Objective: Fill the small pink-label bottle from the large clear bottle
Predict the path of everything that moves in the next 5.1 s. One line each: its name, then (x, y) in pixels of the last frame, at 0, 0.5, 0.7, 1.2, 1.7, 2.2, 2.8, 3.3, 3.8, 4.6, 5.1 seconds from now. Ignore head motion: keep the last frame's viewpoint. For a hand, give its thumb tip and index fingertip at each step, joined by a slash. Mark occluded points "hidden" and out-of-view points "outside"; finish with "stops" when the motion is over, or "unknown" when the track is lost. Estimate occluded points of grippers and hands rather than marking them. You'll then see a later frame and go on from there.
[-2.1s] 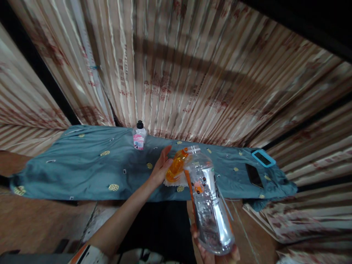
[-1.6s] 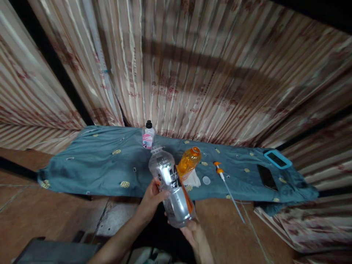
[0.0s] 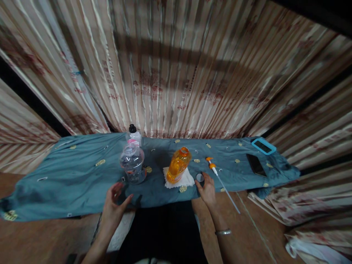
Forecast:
orange pump head with tube: (212, 166) (212, 166) (212, 166) (212, 166) (211, 165) (225, 157) (271, 120) (205, 128) (188, 146) stops
small white bottle cap: (200, 177) (201, 167) (196, 156) (200, 159) (198, 175) stops
left hand: (132, 192)/(121, 183) (182, 175)/(168, 153) (187, 168)/(177, 152) (184, 167)/(179, 156) stops
right hand: (195, 178)/(200, 173) (196, 168)/(200, 162) (191, 161)/(195, 151) (195, 160)/(197, 157) (207, 166)/(210, 162) (220, 158)/(224, 157) (271, 121)/(266, 121) (199, 136)/(201, 124) (182, 155)/(182, 146) (179, 155)/(182, 146) (182, 156)/(182, 146)

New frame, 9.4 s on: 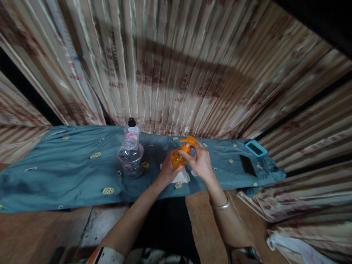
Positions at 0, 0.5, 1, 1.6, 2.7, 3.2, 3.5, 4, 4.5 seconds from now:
left hand: (183, 166)/(179, 152) (184, 159)/(181, 146) (184, 160)/(181, 147) (184, 161)/(180, 148) (185, 161)/(181, 148) (185, 162)/(180, 148) (186, 161)/(181, 148) (184, 161)/(181, 147) (185, 162)/(176, 143)
right hand: (181, 148)/(183, 144) (178, 146)/(187, 148) (178, 146)/(183, 143) (177, 147)/(184, 145) (180, 151)/(182, 144) (179, 150)/(184, 143) (179, 149)/(180, 144) (180, 150)/(182, 144) (178, 171)/(181, 163)

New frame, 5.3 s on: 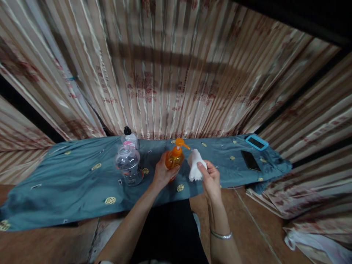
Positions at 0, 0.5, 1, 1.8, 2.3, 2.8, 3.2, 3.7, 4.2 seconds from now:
white paper tissue: (196, 166) (176, 154) (174, 152) (182, 158) (182, 156) (179, 152) (176, 148) (172, 153) (165, 148)
right hand: (197, 162)/(194, 164) (173, 159)/(175, 146) (166, 154)/(169, 153) (173, 156)/(171, 151) (181, 136)/(164, 144) unknown

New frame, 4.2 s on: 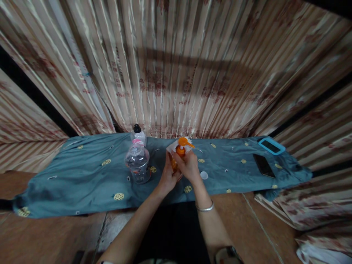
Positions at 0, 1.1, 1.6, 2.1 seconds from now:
white paper tissue: (175, 147) (189, 155) (186, 156) (191, 157)
right hand: (173, 152)/(177, 154) (182, 148)/(178, 151) (180, 144)/(178, 149) (189, 154)/(182, 151)

